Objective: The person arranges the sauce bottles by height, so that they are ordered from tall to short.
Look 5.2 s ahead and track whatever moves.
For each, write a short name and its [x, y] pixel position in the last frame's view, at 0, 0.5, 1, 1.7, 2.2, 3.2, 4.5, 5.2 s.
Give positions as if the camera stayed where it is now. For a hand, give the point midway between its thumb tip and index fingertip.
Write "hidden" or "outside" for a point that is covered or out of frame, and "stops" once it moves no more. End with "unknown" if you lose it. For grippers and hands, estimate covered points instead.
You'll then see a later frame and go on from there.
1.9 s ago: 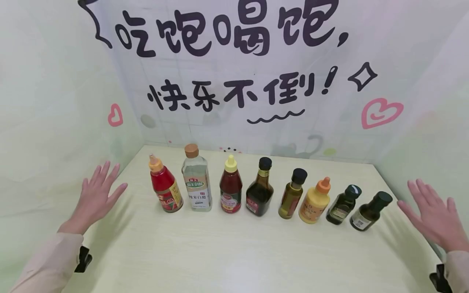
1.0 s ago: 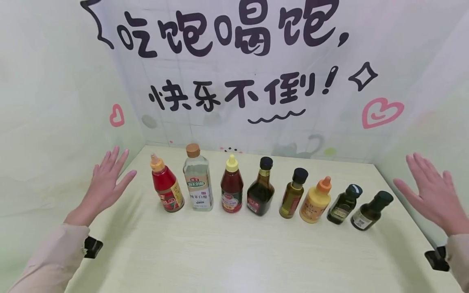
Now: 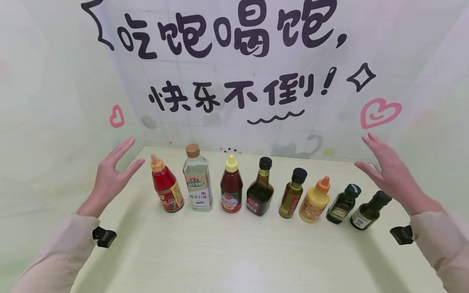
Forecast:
left hand: [137, 150] [142, 149] [142, 148] [144, 146] [155, 154] [158, 157] [163, 164] [163, 165]
right hand: [362, 151] [332, 146] [306, 142] [266, 139] [240, 131] [194, 150] [191, 154] [191, 154]

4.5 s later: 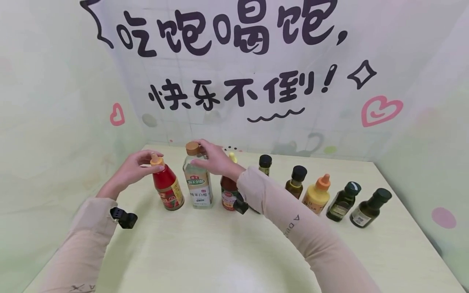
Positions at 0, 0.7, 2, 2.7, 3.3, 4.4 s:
clear vinegar bottle with brown cap: [198, 178] [197, 178] [198, 179] [197, 177] [194, 161] [189, 153]
right hand: [191, 152] [191, 153] [189, 153] [188, 152] [184, 135] [179, 129]

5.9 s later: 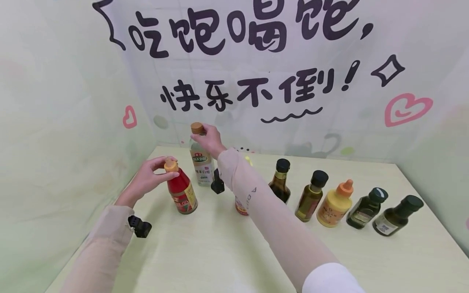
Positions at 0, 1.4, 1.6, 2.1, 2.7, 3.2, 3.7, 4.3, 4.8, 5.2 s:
right hand: [193, 131] [194, 117] [195, 118] [221, 125] [268, 134] [277, 153] [278, 163] stops

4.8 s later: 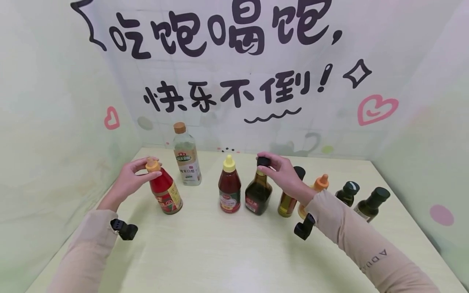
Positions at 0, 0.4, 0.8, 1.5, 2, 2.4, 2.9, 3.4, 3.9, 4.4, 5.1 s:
red squeeze bottle with orange cap: [165, 189] [168, 188] [178, 187] [197, 178] [207, 171] [208, 169] [210, 164] stops
left hand: [158, 165] [161, 166] [173, 164] [196, 156] [210, 149] [213, 148] [214, 142] [215, 141] [215, 140] stops

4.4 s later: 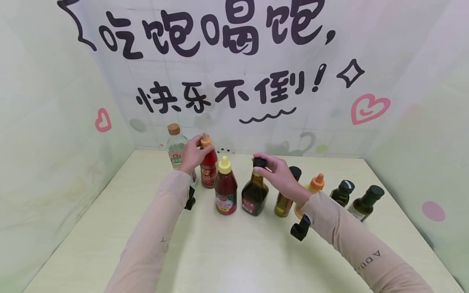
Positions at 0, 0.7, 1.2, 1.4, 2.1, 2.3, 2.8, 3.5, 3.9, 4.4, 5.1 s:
left hand: [209, 139] [207, 139] [205, 136] [204, 135] [195, 134] [205, 141] [226, 163] [229, 169] stops

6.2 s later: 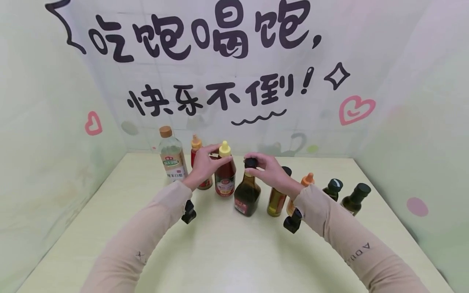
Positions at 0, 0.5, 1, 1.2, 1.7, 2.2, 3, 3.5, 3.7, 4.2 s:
wide dark bottle with black cap and red label: [247, 191] [247, 191] [247, 191] [247, 191] [247, 191] [247, 191] [247, 190] [247, 191] [247, 188] [250, 174]
right hand: [246, 165] [245, 165] [245, 165] [245, 165] [245, 165] [245, 165] [245, 163] [245, 163] [245, 160] [247, 146]

